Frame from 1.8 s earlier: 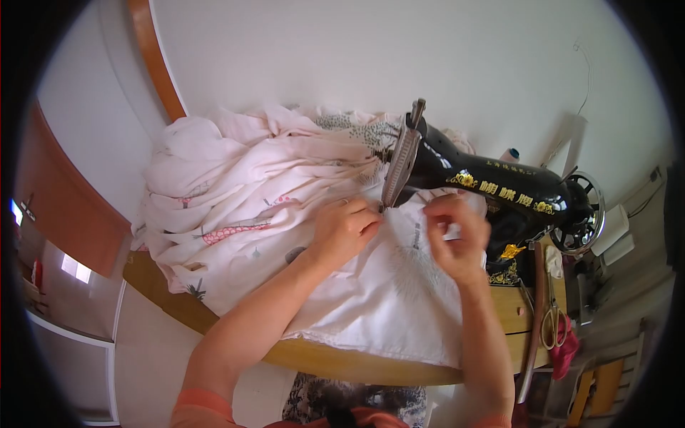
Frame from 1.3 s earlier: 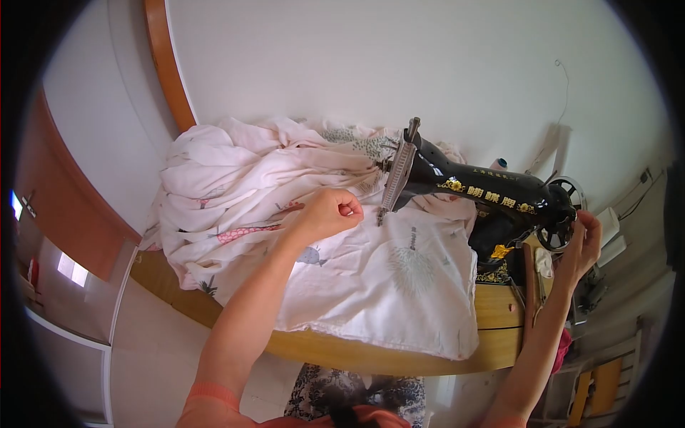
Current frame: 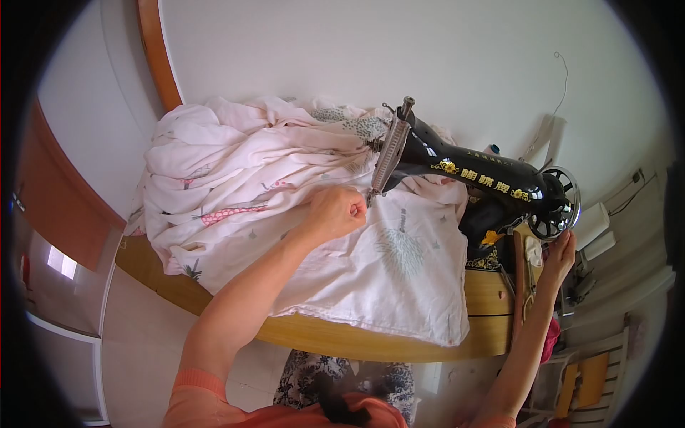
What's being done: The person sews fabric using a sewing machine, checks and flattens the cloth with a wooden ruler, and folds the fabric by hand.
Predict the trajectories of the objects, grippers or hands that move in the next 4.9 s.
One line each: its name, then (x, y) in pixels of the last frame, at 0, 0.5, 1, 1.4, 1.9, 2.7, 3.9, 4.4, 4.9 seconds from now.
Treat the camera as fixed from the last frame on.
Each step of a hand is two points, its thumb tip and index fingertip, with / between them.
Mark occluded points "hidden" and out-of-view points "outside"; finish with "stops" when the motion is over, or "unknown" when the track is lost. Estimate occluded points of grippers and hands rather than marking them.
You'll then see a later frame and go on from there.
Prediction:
left hand: (360, 215)/(357, 214) (360, 219)/(358, 218) (356, 206)/(355, 206) (340, 142)/(340, 135) (376, 136)/(379, 128) (377, 130)/(379, 129) unknown
right hand: (565, 231)/(559, 228) (573, 220)/(562, 229) (419, 221)/(425, 210) (374, 208)/(382, 203) (380, 209)/(382, 209) (380, 210)/(382, 209) unknown

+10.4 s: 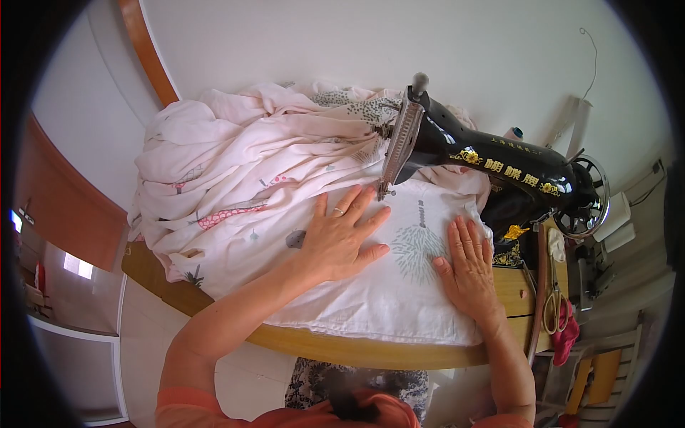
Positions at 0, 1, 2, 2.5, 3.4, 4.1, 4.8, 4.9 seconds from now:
left hand: (383, 248)/(384, 210) (384, 246)/(384, 208) (365, 194)/(368, 188) (381, 168)/(381, 169) (378, 143)/(379, 140) (307, 131)/(310, 120) (185, 157)/(187, 143) (177, 157)/(182, 149)

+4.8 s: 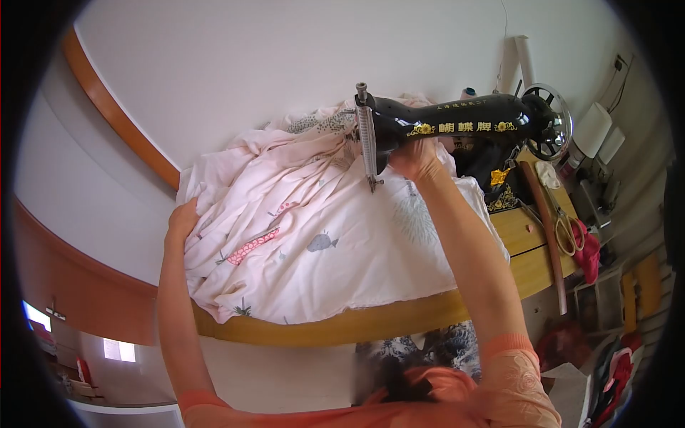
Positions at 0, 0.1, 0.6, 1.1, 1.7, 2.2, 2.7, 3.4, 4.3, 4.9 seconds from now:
pale pink patterned fabric: (321, 219) (318, 220) (301, 255) (299, 267) (332, 275) (356, 284) (354, 267) (336, 247) (332, 258) (327, 262)
left hand: (199, 212)/(196, 200) (192, 214)/(193, 207) (210, 330)/(209, 325) (311, 367)/(317, 359) (375, 394)/(381, 382) (475, 390)/(481, 373) (232, 253)/(232, 239) (178, 257)/(173, 251) (297, 230)/(310, 197) (253, 210)/(250, 203)
right hand: (412, 104)/(384, 102) (406, 117)/(392, 120) (373, 118)/(369, 112) (357, 129)/(333, 134) (426, 174)/(431, 184) (476, 195)/(473, 197) (457, 200)/(454, 193) (417, 130)/(415, 118) (439, 241)/(420, 205) (422, 288)/(420, 248)

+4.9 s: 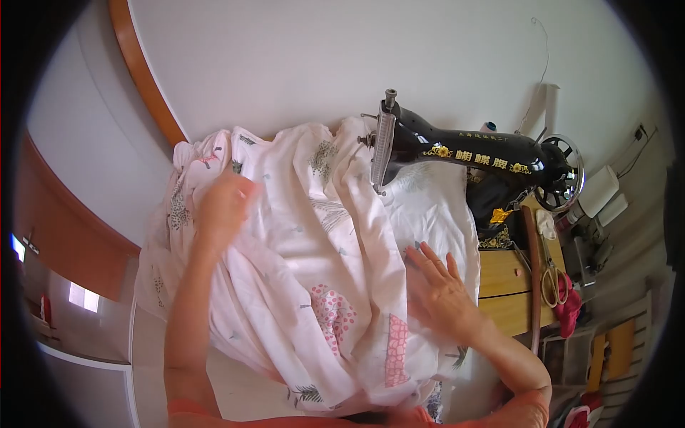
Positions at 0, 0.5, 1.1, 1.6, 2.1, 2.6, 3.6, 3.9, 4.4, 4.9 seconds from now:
left hand: (249, 191)/(247, 183) (228, 195)/(221, 191) (364, 229)/(365, 210) (381, 249)/(368, 212) (381, 249)/(376, 220) (380, 250)/(376, 222) (375, 248)/(376, 222) stops
right hand: (402, 309)/(408, 269) (402, 315)/(397, 274) (411, 238)/(416, 211) (431, 230)/(442, 200) (429, 214)/(428, 205) (388, 212)/(387, 209) (530, 312)/(539, 296) (535, 299)/(543, 284) (518, 249)/(521, 245) (528, 241)/(532, 227)

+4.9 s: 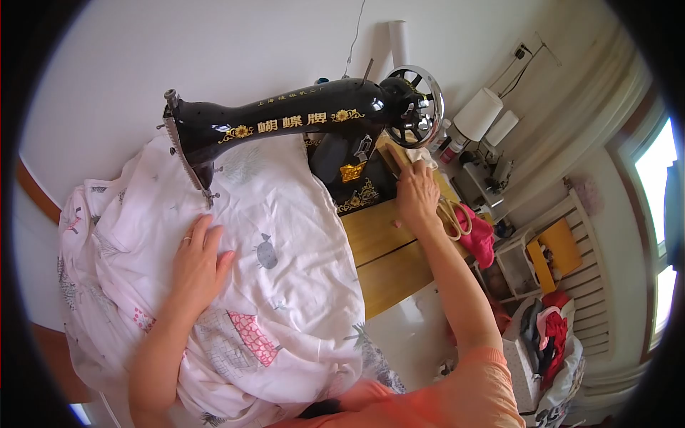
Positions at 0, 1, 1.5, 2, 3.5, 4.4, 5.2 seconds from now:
pale pink patterned fabric: (214, 278) (214, 278) (210, 280) (210, 278) (202, 279) stops
left hand: (226, 255)/(217, 229) (228, 255)/(216, 229) (233, 259)/(207, 221) (233, 260)/(202, 221) (228, 365)/(226, 350) (183, 380)/(191, 360) (186, 378)/(196, 361)
right hand: (401, 186)/(402, 171) (333, 207)/(344, 210) (265, 208)/(266, 181) (269, 203)/(274, 175) (349, 367)/(338, 344) (372, 357)/(376, 336) (365, 334)/(366, 334)

